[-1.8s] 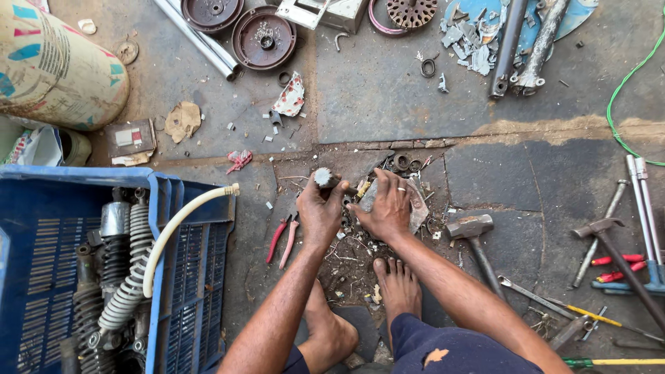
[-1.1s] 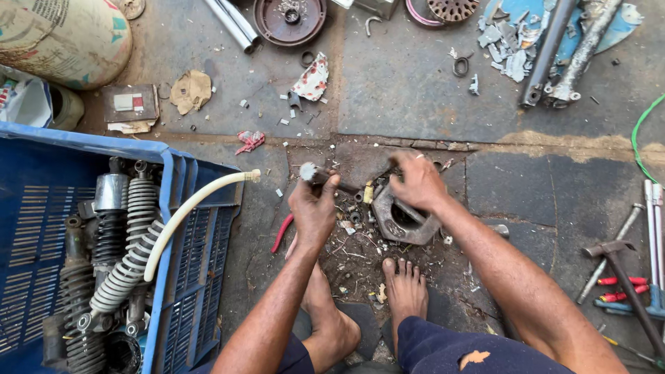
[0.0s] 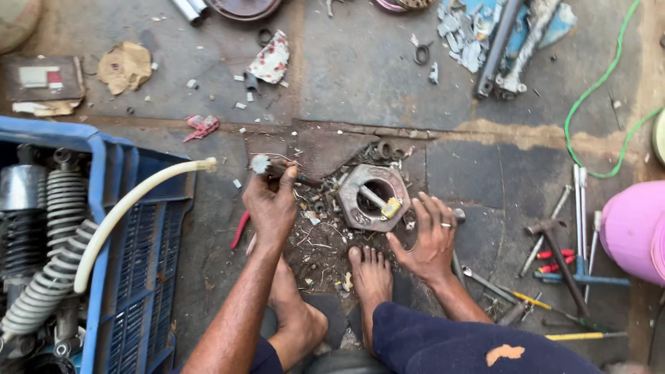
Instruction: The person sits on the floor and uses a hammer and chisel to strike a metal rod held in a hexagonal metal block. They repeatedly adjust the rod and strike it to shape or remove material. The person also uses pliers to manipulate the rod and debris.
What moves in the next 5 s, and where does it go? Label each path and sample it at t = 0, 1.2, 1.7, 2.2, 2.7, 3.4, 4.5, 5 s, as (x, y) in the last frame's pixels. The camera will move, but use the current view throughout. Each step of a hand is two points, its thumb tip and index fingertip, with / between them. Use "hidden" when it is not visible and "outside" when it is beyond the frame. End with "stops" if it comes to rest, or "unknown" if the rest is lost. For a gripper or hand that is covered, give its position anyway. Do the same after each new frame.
steel chisel with mushroomed head: (279, 170) (297, 178) (297, 179) (300, 178) (328, 189) (358, 203) (305, 189) (306, 180)
small brass metal piece: (391, 208) (402, 219) (402, 219) (399, 216) stops
left hand: (292, 171)/(285, 168) (310, 179)/(303, 173) (311, 180)/(305, 174) (314, 182)/(308, 175) (343, 194)/(338, 186) (377, 207)/(367, 199) (319, 187)/(311, 182) (324, 179)/(314, 171)
right hand: (390, 238)/(417, 202) (390, 235)/(412, 202) (387, 238)/(412, 201) (385, 236)/(405, 197) (404, 236)/(425, 219) (398, 245)/(425, 216) (373, 197)/(343, 169) (391, 205)/(394, 196)

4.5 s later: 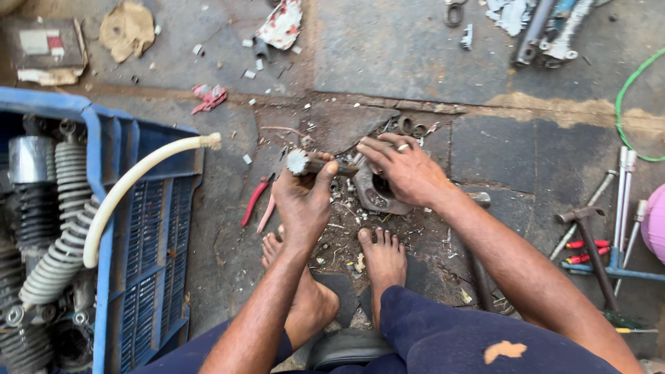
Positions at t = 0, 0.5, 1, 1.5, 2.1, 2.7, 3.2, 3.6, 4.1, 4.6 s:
steel chisel with mushroomed head: (317, 164) (319, 155) (412, 122) (397, 130) (370, 133) (378, 147) (399, 167) (402, 164) (399, 163) (396, 167)
heavy sledge hammer with metal handle: (475, 249) (475, 249) (475, 249) (475, 249) (475, 249) (475, 249) (475, 249) (475, 249) (475, 249) (471, 231)
small brass metal piece: (420, 193) (420, 193) (420, 193) (420, 193) (382, 167) (383, 171) hidden hidden hidden hidden
left hand: (333, 163)/(324, 157) (339, 154)/(327, 146) (410, 138)/(408, 118) (403, 142)/(401, 117) (385, 144)/(381, 128) (386, 157)/(384, 140) (386, 175)/(403, 153) (388, 174)/(404, 153) (387, 172)/(400, 149) (380, 176)/(395, 154)
right hand: (390, 174)/(359, 143) (409, 182)/(413, 174) (409, 211)/(415, 196) (381, 201)/(391, 191) (368, 176)/(388, 165) (365, 177)/(385, 162) (364, 178)/(383, 156) (361, 180)/(379, 160) (368, 185)/(390, 169) (459, 242)/(487, 230)

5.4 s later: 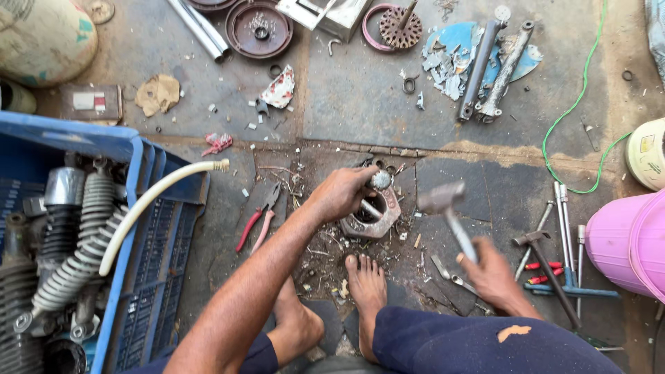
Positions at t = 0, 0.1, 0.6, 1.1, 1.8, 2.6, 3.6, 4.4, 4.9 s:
steel chisel with mushroomed head: (377, 183) (377, 178) hidden hidden (361, 174) (364, 182) (350, 184) (336, 187) (349, 197)
heavy sledge hammer with metal handle: (457, 229) (480, 207) (431, 203) (427, 192) (390, 209) (390, 206) (394, 200) (395, 207) (395, 208)
left hand: (369, 189)/(378, 167) (368, 190)/(379, 170) (370, 192)/(375, 176) (369, 188)/(382, 162) (359, 183)/(365, 166) (357, 191)/(368, 173) (357, 190)/(358, 178) (352, 188)/(348, 182) (356, 199)/(357, 189)
right hand: (460, 256)/(469, 245) (476, 238)/(489, 213) (469, 228)/(454, 193) (454, 223)/(443, 187) (400, 231)/(400, 209) (397, 228)/(399, 207) (406, 223)/(403, 200) (401, 222)/(400, 201) (400, 223)/(400, 203)

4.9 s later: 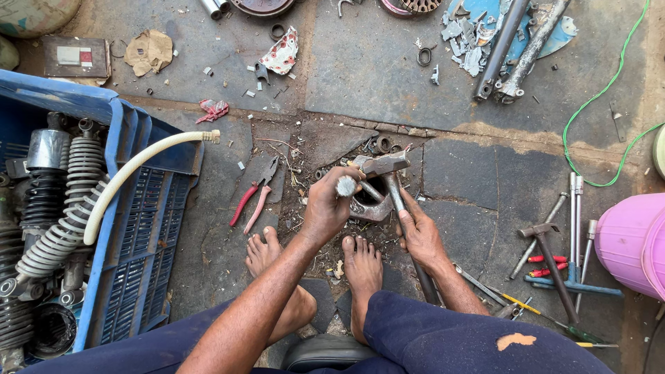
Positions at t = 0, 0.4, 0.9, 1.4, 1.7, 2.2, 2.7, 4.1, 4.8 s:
steel chisel with mushroomed head: (348, 184) (346, 187) (352, 176) (344, 170) (346, 165) (353, 162) (362, 172) (375, 168) (374, 178)
heavy sledge hammer with metal handle: (396, 198) (395, 197) (407, 191) (397, 201) (394, 200) (397, 201) (521, 162) (470, 188) (431, 209)
left hand: (356, 186)/(357, 176) (355, 188)/(358, 179) (362, 177)/(360, 169) (360, 172)/(356, 165) (363, 167)/(357, 163) (363, 165)/(359, 160) (370, 178)/(364, 163) (374, 178)/(380, 159) (370, 190)/(382, 173)
right hand: (401, 212)/(402, 191) (399, 212)/(401, 191) (411, 209)/(414, 184) (400, 217)/(405, 194) (397, 218)/(401, 195) (400, 224)/(405, 200) (506, 215)/(529, 175) (478, 232)/(490, 192) (440, 241)/(442, 210)

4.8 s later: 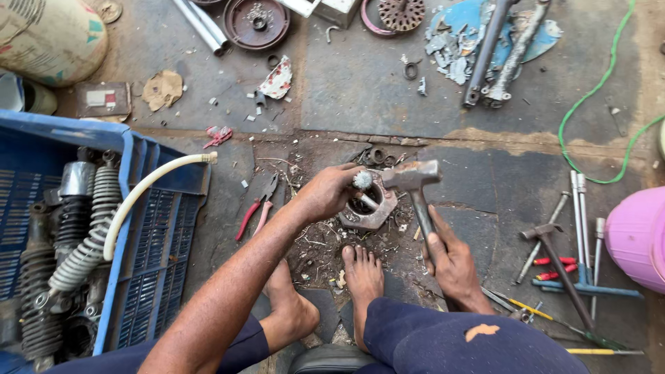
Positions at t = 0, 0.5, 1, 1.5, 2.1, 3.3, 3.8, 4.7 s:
steel chisel with mushroomed head: (362, 182) (367, 184) (357, 178) (347, 171) (344, 171) (343, 179) (338, 188) (338, 203)
heavy sledge hammer with metal handle: (421, 208) (455, 198) (414, 194) (418, 215) (407, 219) (390, 213) stops
left hand: (358, 193)/(368, 176) (360, 196)/(370, 181) (360, 185)/(374, 168) (349, 185)/(351, 173) (350, 184)/(350, 167) (347, 190)/(350, 178) (348, 194)/(346, 187) (347, 204)/(348, 197)
right hand: (431, 238)/(431, 209) (464, 229)/(463, 194) (437, 227)/(431, 195) (427, 240)/(426, 214) (415, 242)/(415, 216) (397, 230)/(398, 207) (390, 233)/(391, 211) (392, 231)/(393, 209)

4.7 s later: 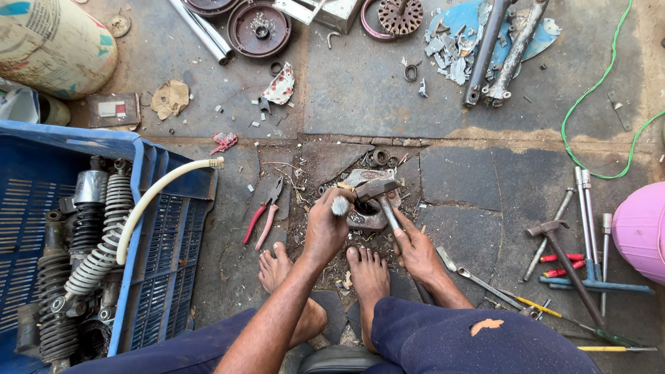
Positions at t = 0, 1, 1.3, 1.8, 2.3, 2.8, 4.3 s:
steel chisel with mushroomed head: (341, 204) (350, 175) (346, 167) (339, 156) (334, 157) (323, 170) (309, 172)
heavy sledge hammer with metal handle: (391, 216) (407, 178) (405, 179) (414, 197) (393, 209) (397, 233) (397, 233)
left hand: (349, 205)/(350, 197) (351, 188)/(356, 171) (356, 182)/(363, 163) (347, 172)/(346, 163) (339, 171)/(343, 161) (333, 181)/(332, 174) (321, 176)/(318, 171)
right hand: (397, 232)/(397, 210) (433, 212)/(423, 172) (436, 210)/(420, 169) (425, 217)/(421, 189) (392, 225)/(399, 209) (360, 187)/(346, 170) (353, 179)/(349, 173)

